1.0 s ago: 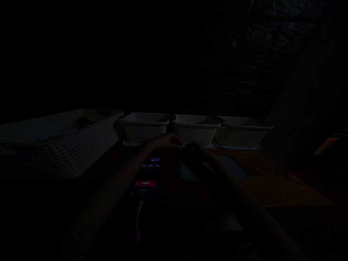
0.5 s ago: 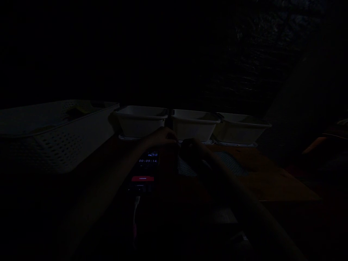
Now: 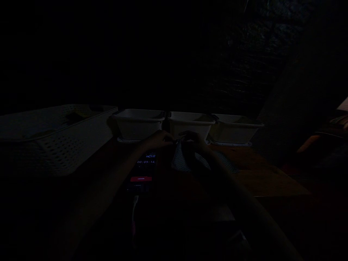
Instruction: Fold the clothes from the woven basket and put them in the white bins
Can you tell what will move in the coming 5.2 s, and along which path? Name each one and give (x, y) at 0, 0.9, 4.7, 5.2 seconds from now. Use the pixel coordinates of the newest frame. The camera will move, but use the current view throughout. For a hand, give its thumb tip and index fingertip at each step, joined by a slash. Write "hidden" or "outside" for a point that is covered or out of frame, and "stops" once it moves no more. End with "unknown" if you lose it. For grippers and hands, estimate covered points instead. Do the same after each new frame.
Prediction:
light blue-gray cloth: (200, 160) (197, 160) (185, 154) (185, 142)
left hand: (173, 144)/(176, 142) (175, 141)/(176, 141) (167, 142)/(168, 141) (164, 129)/(165, 128)
right hand: (183, 143)/(180, 135) (181, 144)/(180, 143) (197, 138)/(199, 142) (210, 128)/(210, 130)

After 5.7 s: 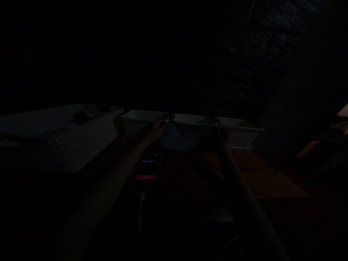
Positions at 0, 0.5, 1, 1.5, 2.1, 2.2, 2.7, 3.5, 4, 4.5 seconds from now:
left hand: (167, 123)/(167, 125) (166, 121)/(167, 121) (164, 117)/(163, 118) (164, 119)/(163, 121) (164, 121)/(164, 122) stops

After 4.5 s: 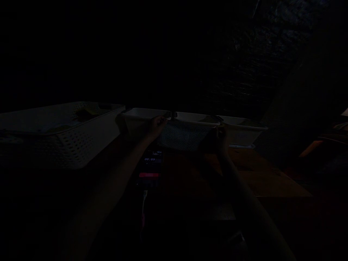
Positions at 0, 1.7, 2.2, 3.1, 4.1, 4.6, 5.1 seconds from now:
light blue-gray cloth: (189, 136) (182, 144) (182, 146) (181, 147) (182, 147) (183, 148) (184, 149)
left hand: (167, 120)/(166, 122) (171, 124)/(171, 122) (171, 127)/(170, 123) (171, 130)/(170, 126) (172, 130)/(170, 134) (173, 139)/(170, 143) unknown
right hand: (216, 128)/(215, 130) (203, 132)/(201, 134) unknown

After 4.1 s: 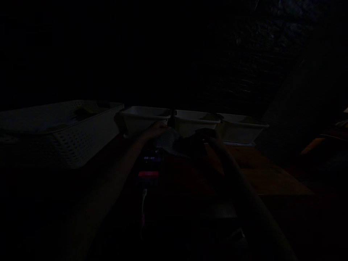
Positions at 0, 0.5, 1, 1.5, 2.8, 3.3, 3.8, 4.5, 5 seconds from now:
light blue-gray cloth: (182, 145) (182, 147) (184, 147) (184, 147) (181, 144) (183, 144) (187, 140) (181, 140) (183, 144)
left hand: (171, 128)/(170, 132) (172, 137)/(169, 142) unknown

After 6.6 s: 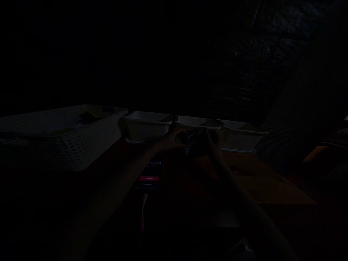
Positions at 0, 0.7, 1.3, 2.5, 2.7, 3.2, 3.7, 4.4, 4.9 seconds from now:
light blue-gray cloth: (196, 144) (187, 138) (185, 144) (186, 139) (186, 143) (189, 143) (189, 142) (191, 137) (189, 134)
left hand: (188, 146)/(189, 134) (180, 127)/(181, 124) (181, 127)/(183, 122) (181, 128)/(181, 127) (183, 132)/(183, 129) (182, 127)/(182, 130) unknown
right hand: (205, 132)/(206, 134) (201, 134)/(201, 135) (194, 138)/(192, 140) (195, 136)/(195, 135) (197, 135)/(196, 134) (203, 133)/(201, 135) (204, 132)/(202, 134) (208, 131)/(205, 134) (205, 131)/(200, 133)

